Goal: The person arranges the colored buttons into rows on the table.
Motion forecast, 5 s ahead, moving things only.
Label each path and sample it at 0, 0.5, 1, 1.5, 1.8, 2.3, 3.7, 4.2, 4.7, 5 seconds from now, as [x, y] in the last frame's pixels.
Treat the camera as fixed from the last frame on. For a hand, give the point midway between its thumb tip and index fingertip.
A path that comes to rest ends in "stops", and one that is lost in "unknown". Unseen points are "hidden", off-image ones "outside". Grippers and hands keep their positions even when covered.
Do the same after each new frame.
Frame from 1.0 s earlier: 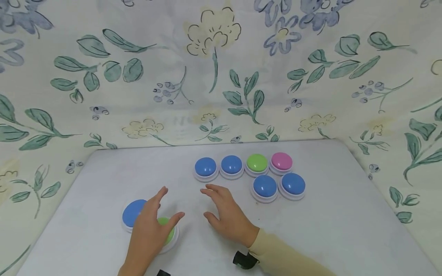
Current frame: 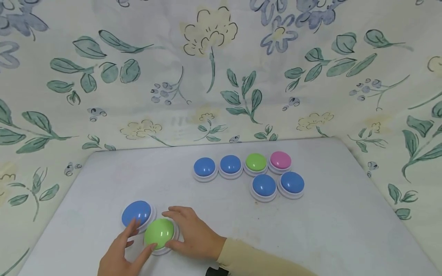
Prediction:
green round button with white base: [160, 235] [158, 236] [159, 236] [159, 236] [161, 231] [164, 227] [197, 202] [207, 194] [218, 186] [224, 183]
left hand: [137, 230] [141, 238] [145, 238] [148, 236] [149, 232] [151, 227] [182, 202] [192, 194] [203, 186] [209, 183]
right hand: [154, 226] [147, 233] [152, 231] [152, 231] [154, 228] [158, 222] [190, 200] [200, 193] [210, 185] [217, 182]

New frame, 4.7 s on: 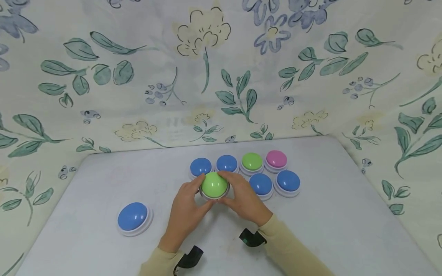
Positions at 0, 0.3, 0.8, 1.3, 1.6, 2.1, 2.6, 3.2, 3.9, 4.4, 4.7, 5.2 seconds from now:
green round button with white base: [214, 186] [221, 183] [227, 178] [230, 180] [231, 182] [233, 184] [232, 187] stops
left hand: [199, 187] [205, 183] [212, 179] [214, 180] [215, 182] [218, 184] [219, 186] [218, 189] [217, 188] [216, 186] [209, 181] [190, 185]
right hand: [207, 185] [213, 182] [220, 178] [223, 180] [222, 181] [223, 184] [223, 185] [224, 187] [224, 186] [221, 184] [219, 184] [207, 186]

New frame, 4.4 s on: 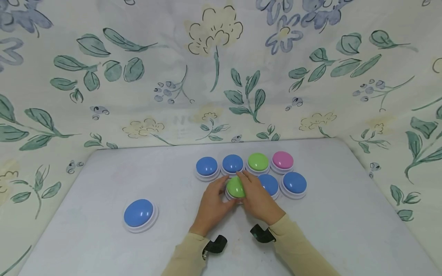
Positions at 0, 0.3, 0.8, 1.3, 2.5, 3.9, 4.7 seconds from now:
left hand: [222, 185] [215, 180] [196, 183] [178, 187] [127, 202] [126, 212] [127, 213]
right hand: [227, 184] [225, 184] [213, 185] [202, 186] [163, 197] [133, 211] [134, 210]

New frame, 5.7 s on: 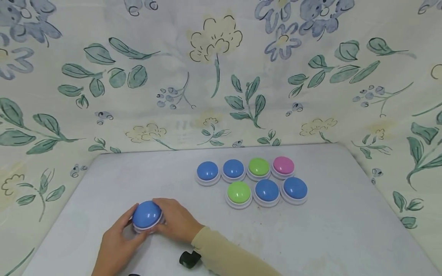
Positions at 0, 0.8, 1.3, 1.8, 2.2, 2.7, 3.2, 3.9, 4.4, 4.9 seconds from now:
blue round button with white base: [147, 216] [156, 212] [165, 211] [176, 207] [185, 202] [192, 196] [198, 193] [204, 196] stops
left hand: [135, 216] [144, 213] [151, 211] [163, 207] [172, 202] [179, 196] [185, 193] [190, 195] stops
right hand: [142, 212] [152, 208] [160, 207] [171, 203] [180, 199] [188, 194] [193, 190] [198, 192] stops

